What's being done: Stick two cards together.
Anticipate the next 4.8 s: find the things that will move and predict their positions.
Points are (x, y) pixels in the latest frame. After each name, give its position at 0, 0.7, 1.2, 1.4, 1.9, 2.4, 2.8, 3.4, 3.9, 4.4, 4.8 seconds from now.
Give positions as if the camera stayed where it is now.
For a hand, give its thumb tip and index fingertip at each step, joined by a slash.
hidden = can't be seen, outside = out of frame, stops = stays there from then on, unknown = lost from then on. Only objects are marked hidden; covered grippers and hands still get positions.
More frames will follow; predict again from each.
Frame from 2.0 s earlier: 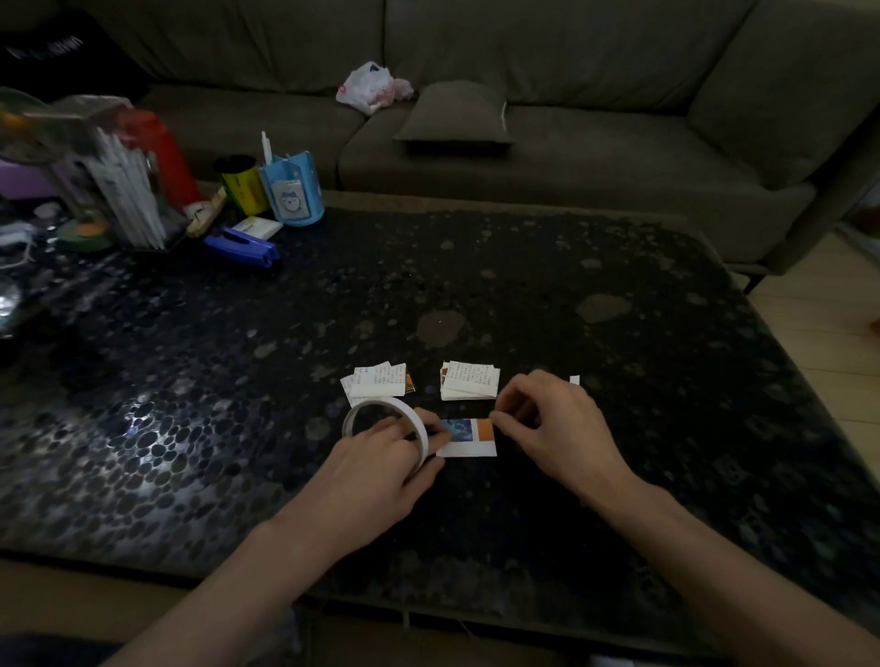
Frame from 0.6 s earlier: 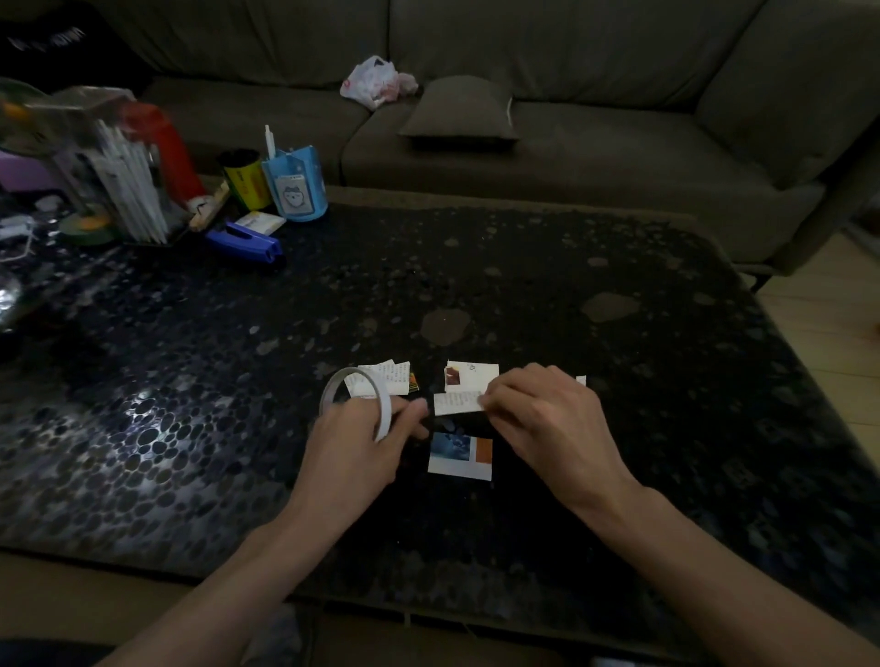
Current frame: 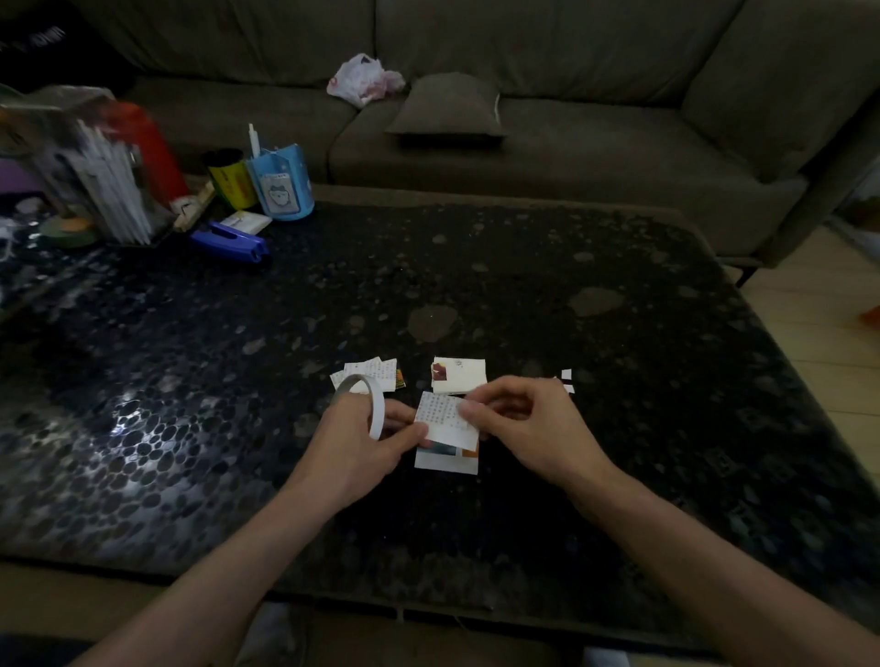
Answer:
white tape roll: (359, 408) (332, 420) (339, 434) (340, 434) (345, 437) (355, 433) (355, 433) (364, 414) (371, 413) (375, 390) (374, 378)
white card with text: (447, 419) (449, 447) (447, 449) (447, 450) (446, 451) (445, 452) (446, 452) (448, 449) (444, 442) (453, 399) (448, 382)
left hand: (419, 423)/(425, 421) (391, 455)/(410, 402) (397, 459)/(422, 423) (397, 460)/(423, 423) (395, 464)/(422, 431) (407, 459)/(408, 445) (413, 454)/(408, 437) (434, 453)/(430, 401) (442, 457)/(429, 440) (435, 398)/(438, 404) (435, 379)/(440, 377)
right hand: (463, 406)/(463, 394) (461, 427)/(461, 419) (458, 431)/(459, 420) (457, 431)/(458, 422) (456, 431)/(458, 421) (429, 437)/(458, 418) (456, 433)/(468, 396) (444, 464)/(455, 421) (440, 458)/(451, 425) (448, 393)/(445, 383) (454, 381)/(450, 376)

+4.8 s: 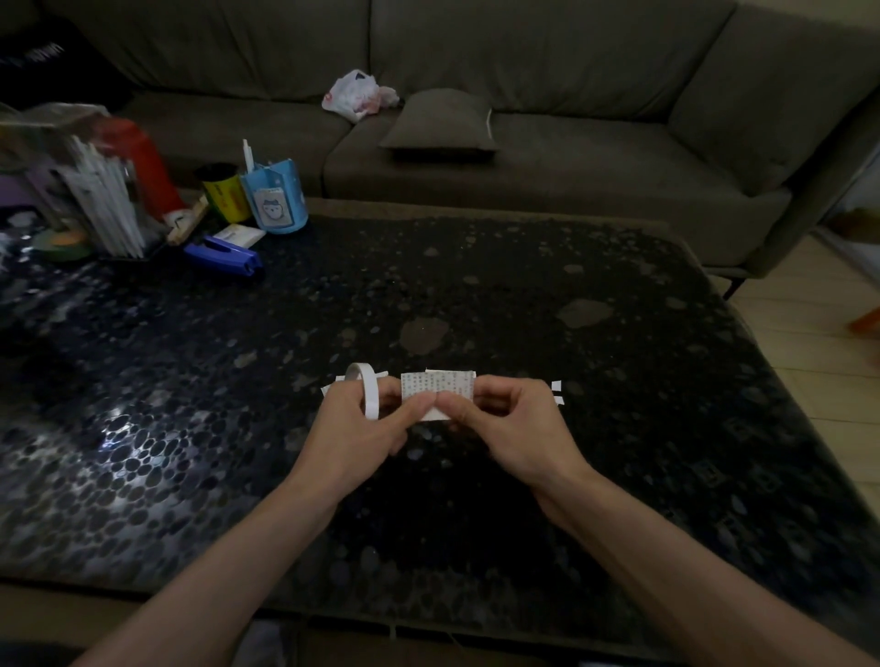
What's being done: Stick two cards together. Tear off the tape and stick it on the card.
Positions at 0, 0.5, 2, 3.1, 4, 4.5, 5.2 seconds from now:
white tape roll: (363, 392) (360, 387) (360, 390) (296, 413) (360, 390) (428, 365) (424, 371)
white card with text: (437, 395) (432, 391) (429, 388) (391, 377) (346, 395) stops
left hand: (424, 393)/(430, 390) (423, 386)/(432, 380) (422, 387)/(431, 384) (331, 417)/(341, 408) (402, 418)/(418, 436) (451, 405)/(468, 394) (456, 414)/(477, 402)
right hand: (443, 394)/(439, 389) (438, 389)/(436, 389) (439, 392)/(438, 390) (417, 376)/(418, 367) (393, 405)/(385, 356) (454, 394)/(454, 326) (463, 393)/(459, 361)

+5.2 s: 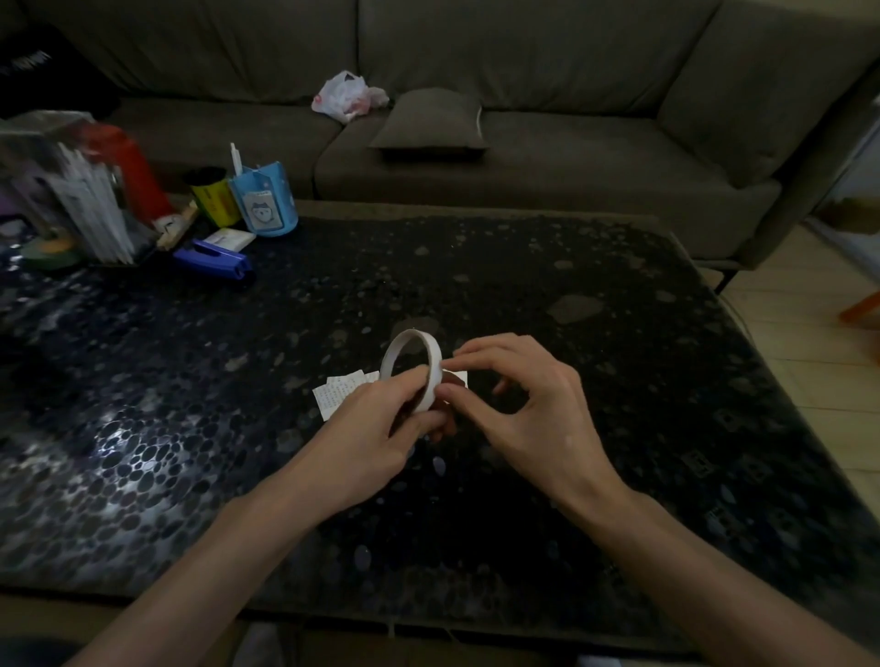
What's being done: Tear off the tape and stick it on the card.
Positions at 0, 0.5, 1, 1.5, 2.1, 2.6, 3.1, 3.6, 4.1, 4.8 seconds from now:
white tape roll: (411, 370) (418, 371) (426, 377) (408, 369) (411, 368) (415, 353) (428, 355) (419, 346) (419, 364) (430, 371)
small piece of white tape: hidden hidden hidden hidden hidden hidden hidden (441, 335) (436, 358) (444, 309)
left hand: (443, 411)/(465, 399) (433, 415)/(451, 428) (440, 421)/(452, 434) (446, 397)/(450, 420) (433, 384)/(436, 426) (439, 368)/(437, 405) (447, 363)/(446, 397) (428, 347)/(450, 373) (432, 367)/(448, 397) (427, 341)/(433, 384)
right hand: (449, 391)/(446, 359) (443, 392)/(441, 330) (452, 386)/(450, 335) (448, 384)/(439, 351) (445, 380)/(447, 362) (453, 366)/(454, 339) (460, 360)/(459, 352) (449, 356)/(450, 312) (443, 371)/(440, 362) (457, 353)/(446, 309)

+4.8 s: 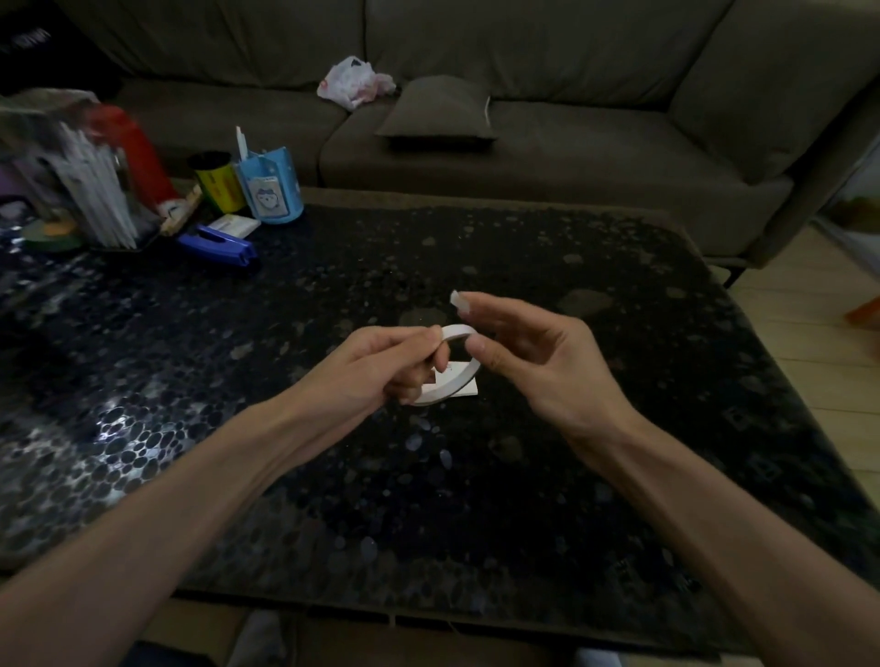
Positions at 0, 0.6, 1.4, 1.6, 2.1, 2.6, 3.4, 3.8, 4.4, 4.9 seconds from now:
white tape roll: (443, 363) (405, 345) (354, 320) (352, 319) (369, 340) (373, 342) (398, 349) (411, 350) (415, 355) (417, 356)
small piece of white tape: (458, 300) (469, 309) (432, 326) (423, 318) (435, 330) (435, 330) (461, 339) (478, 325) stops
left hand: (440, 332)/(445, 376) (433, 321)/(459, 343) (424, 323)/(426, 314) (420, 319)/(420, 308) (422, 327)/(431, 325) (424, 344)/(431, 332) (445, 362)/(462, 339) (458, 359)/(476, 328) stops
right hand: (471, 345)/(460, 300) (471, 337)/(466, 305) (433, 379)/(427, 311) (414, 393)/(424, 305) (479, 331)/(480, 312) (482, 333)/(476, 325) (463, 349)/(463, 339) (478, 328)/(471, 330) (478, 333)/(472, 336) (479, 331)/(471, 339)

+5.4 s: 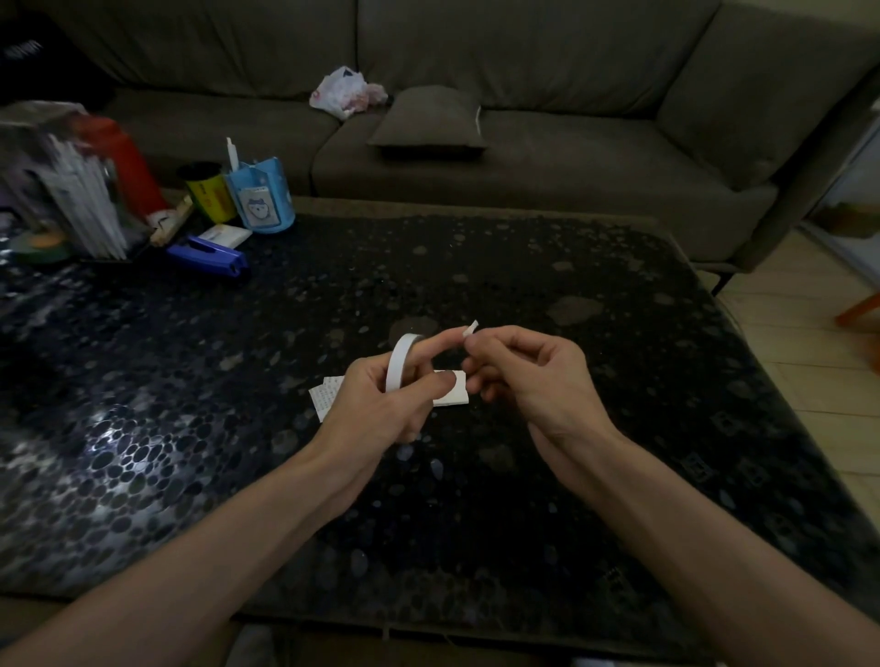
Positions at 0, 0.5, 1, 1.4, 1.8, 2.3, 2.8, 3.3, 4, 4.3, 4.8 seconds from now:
left hand: (450, 373)/(467, 334) (436, 369)/(460, 345) (439, 376)/(463, 341) (439, 377)/(467, 347) (437, 377)/(462, 349) (438, 379)/(465, 338) (437, 381)/(465, 358) (439, 381)/(467, 339) (440, 382)/(465, 369) (439, 381)/(450, 378) (443, 380)/(464, 370)

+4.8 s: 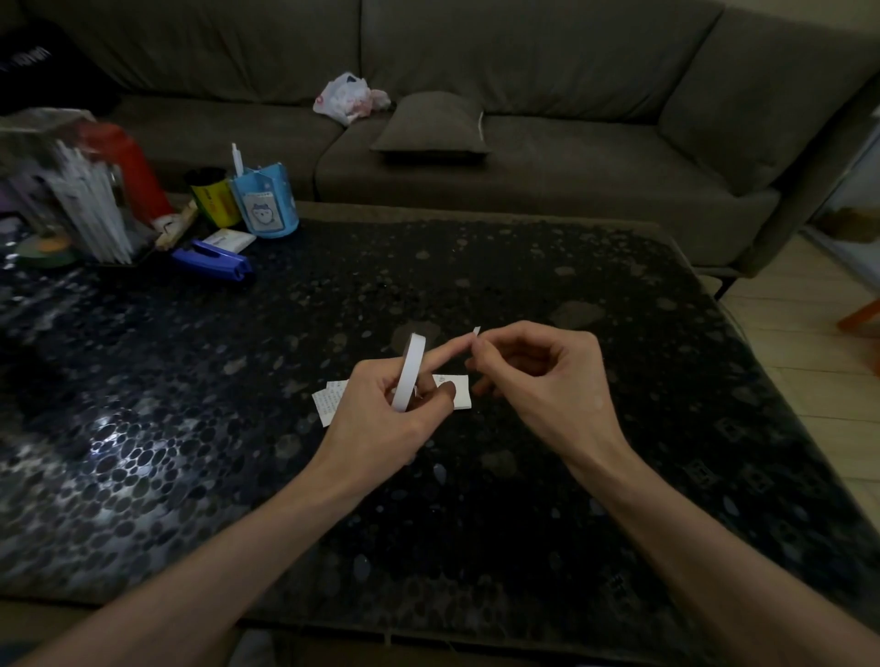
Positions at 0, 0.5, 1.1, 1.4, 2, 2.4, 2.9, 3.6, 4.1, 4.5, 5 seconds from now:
white tape roll: (408, 373) (409, 372) (412, 375) (415, 377) (407, 373) (410, 377) (404, 371) (365, 355) (374, 357) (395, 367) (401, 370)
small piece of white tape: (476, 331) (477, 332) (474, 332) (478, 338) (476, 334) (475, 336) (471, 329) (437, 345) (444, 346) (466, 332) (468, 327)
left hand: (446, 386)/(468, 375) (454, 379)/(479, 344) (451, 388)/(453, 402) (454, 388)/(477, 354) (451, 382)/(470, 336) (449, 389)/(461, 378) (451, 381)/(465, 331) (422, 345)/(435, 350) (430, 355)/(445, 347) (444, 372)/(459, 336) (446, 381)/(468, 349)
right hand: (478, 347)/(471, 342) (477, 348)/(470, 343) (475, 355)/(472, 340) (474, 357)/(474, 349) (473, 350)/(471, 342) (473, 354)/(472, 347) (471, 345)/(469, 338) (458, 330)/(445, 364) (447, 361)/(445, 358) (465, 342)/(461, 345) (466, 339)/(463, 340)

